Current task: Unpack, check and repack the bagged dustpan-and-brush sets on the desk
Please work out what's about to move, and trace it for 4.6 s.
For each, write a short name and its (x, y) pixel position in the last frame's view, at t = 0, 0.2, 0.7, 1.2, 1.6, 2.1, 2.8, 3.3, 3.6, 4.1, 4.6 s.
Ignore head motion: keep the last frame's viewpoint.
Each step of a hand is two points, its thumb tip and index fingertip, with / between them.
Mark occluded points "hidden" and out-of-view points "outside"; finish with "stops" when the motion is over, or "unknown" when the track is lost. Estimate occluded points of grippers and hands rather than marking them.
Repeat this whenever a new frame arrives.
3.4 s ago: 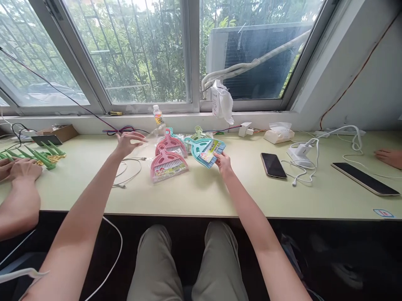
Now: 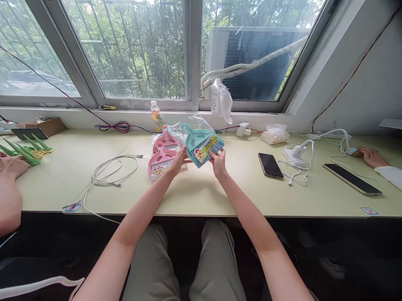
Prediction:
left hand: (186, 146)/(194, 147) (185, 146)/(190, 143) (196, 162)/(195, 143) unknown
right hand: (210, 150)/(217, 148) (208, 150)/(216, 147) (212, 150)/(220, 147) (210, 149)/(219, 146) (209, 149)/(218, 144) (210, 149)/(219, 145) (218, 146)/(223, 147) (217, 149)/(223, 149) (218, 149)/(221, 149) (207, 151)/(210, 147) (209, 151)/(213, 149)

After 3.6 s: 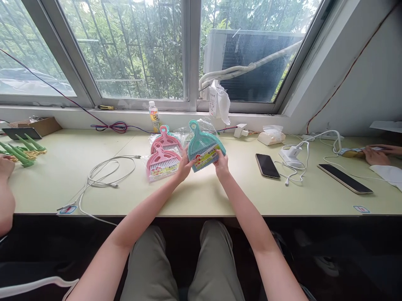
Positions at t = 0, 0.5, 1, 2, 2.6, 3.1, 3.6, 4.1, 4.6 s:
teal dustpan-and-brush set: (204, 148) (199, 144) (202, 146) (201, 145) (200, 145) (206, 144) (205, 145) (198, 145) (194, 149)
clear plastic bag of the teal set: (203, 144) (199, 140) (202, 142) (200, 140) (200, 141) (205, 142) (204, 142) (198, 143) (195, 148)
right hand: (216, 149)/(219, 150) (205, 152)/(208, 148) (207, 152)/(211, 150) (206, 150)/(208, 148) (206, 151)/(209, 148) (210, 150)/(214, 148) (210, 151)/(214, 149) (214, 147)/(210, 152) (212, 148)/(210, 149)

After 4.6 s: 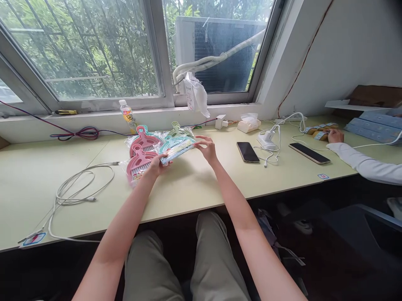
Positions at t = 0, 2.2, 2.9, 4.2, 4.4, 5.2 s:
teal dustpan-and-brush set: (177, 147) (189, 140) (165, 140) (177, 135) stops
clear plastic bag of the teal set: (177, 146) (190, 138) (169, 138) (177, 136) (177, 136) hidden
pink dustpan: (141, 166) (141, 166) (141, 166) (141, 171) (162, 153) (180, 142)
pink brush with white bristles: (141, 163) (141, 163) (141, 163) (142, 169) (161, 150) (180, 140)
colourful paper label card: (140, 174) (140, 174) (140, 174) (143, 181) (162, 162) (182, 149)
clear plastic bag of the pink set: (141, 166) (141, 166) (141, 166) (141, 171) (162, 152) (180, 141)
left hand: (169, 156)/(168, 154) (176, 154)/(173, 145) (170, 156)/(174, 152) (170, 157)/(175, 157) (182, 163)/(188, 161) (181, 165)/(182, 156)
right hand: (194, 144)/(192, 145) (202, 148)/(206, 141) unknown

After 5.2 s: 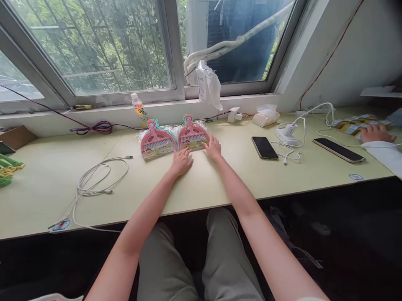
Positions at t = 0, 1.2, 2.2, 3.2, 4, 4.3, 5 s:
pink dustpan: (192, 136) hidden (184, 143) (177, 137) (180, 141) (182, 145) (203, 133)
pink brush with white bristles: (192, 135) hidden (183, 141) (176, 136) (178, 140) (180, 144) (201, 131)
colourful paper label card: (194, 144) hidden (191, 150) (186, 142) (190, 147) (193, 147) (210, 137)
clear plastic bag of the pink set: (192, 135) hidden (184, 141) (176, 135) (173, 135) (158, 140) (115, 156)
left hand: (192, 160)/(193, 150) (159, 146)/(161, 142) (175, 143)/(177, 140) (163, 137)/(170, 134) (159, 136)/(167, 136) (142, 136)/(149, 135) (109, 158)/(113, 155)

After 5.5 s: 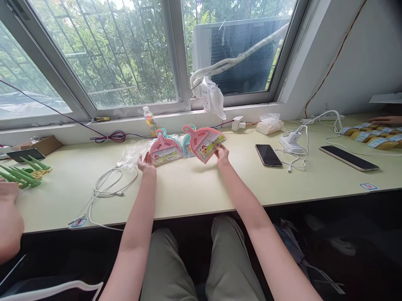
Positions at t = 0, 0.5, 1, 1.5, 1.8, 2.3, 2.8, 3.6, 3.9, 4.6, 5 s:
pink dustpan: (205, 143) (196, 144) (191, 151) (192, 158) (192, 155) (187, 157) (194, 164) (207, 176) (207, 174) (207, 177) (204, 169)
pink brush with white bristles: (204, 141) (195, 144) (190, 150) (190, 157) (192, 151) (199, 154) (230, 162) (205, 175) (205, 174) (206, 176) (203, 168)
colourful paper label card: (212, 146) (204, 147) (215, 152) (242, 153) (242, 153) (242, 153) (242, 153) (242, 153) (242, 153) (242, 153) (245, 158)
left hand: (141, 153)/(142, 150) (173, 146)/(177, 144) (180, 149)/(181, 148) (182, 149)/(187, 152) (187, 151)/(188, 149) (176, 149)/(180, 152) unknown
right hand: (214, 144)/(215, 143) (207, 144)/(207, 143) (217, 151)/(215, 149) (199, 145)/(200, 143) (192, 148)/(197, 145) (195, 147)/(197, 151) (227, 156)/(229, 155) (200, 169)/(206, 169) (200, 168)/(203, 166) (199, 170)/(201, 168) (230, 146)/(229, 143)

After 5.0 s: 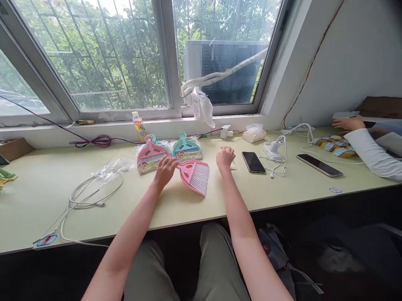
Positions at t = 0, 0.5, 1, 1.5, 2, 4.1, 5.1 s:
pink dustpan: (194, 176) (198, 175) (197, 175) (184, 163) (185, 158) hidden (194, 150)
pink brush with white bristles: (193, 175) (197, 174) (196, 173) (182, 161) (181, 157) hidden (190, 150)
colourful paper label card: (233, 165) (215, 158) (204, 160) (191, 161) (190, 158) hidden (198, 151)
clear plastic bag of the pink set: (112, 170) (112, 170) (112, 170) (112, 170) (112, 170) (152, 151) (154, 154)
left hand: (175, 165)/(179, 164) (178, 156)/(181, 159) (189, 168)/(185, 158) (182, 163)/(176, 159) (183, 163)/(176, 157) (156, 165)/(163, 154) (155, 161)/(158, 159)
right hand: (219, 154)/(218, 151) (215, 160)/(211, 159) unknown

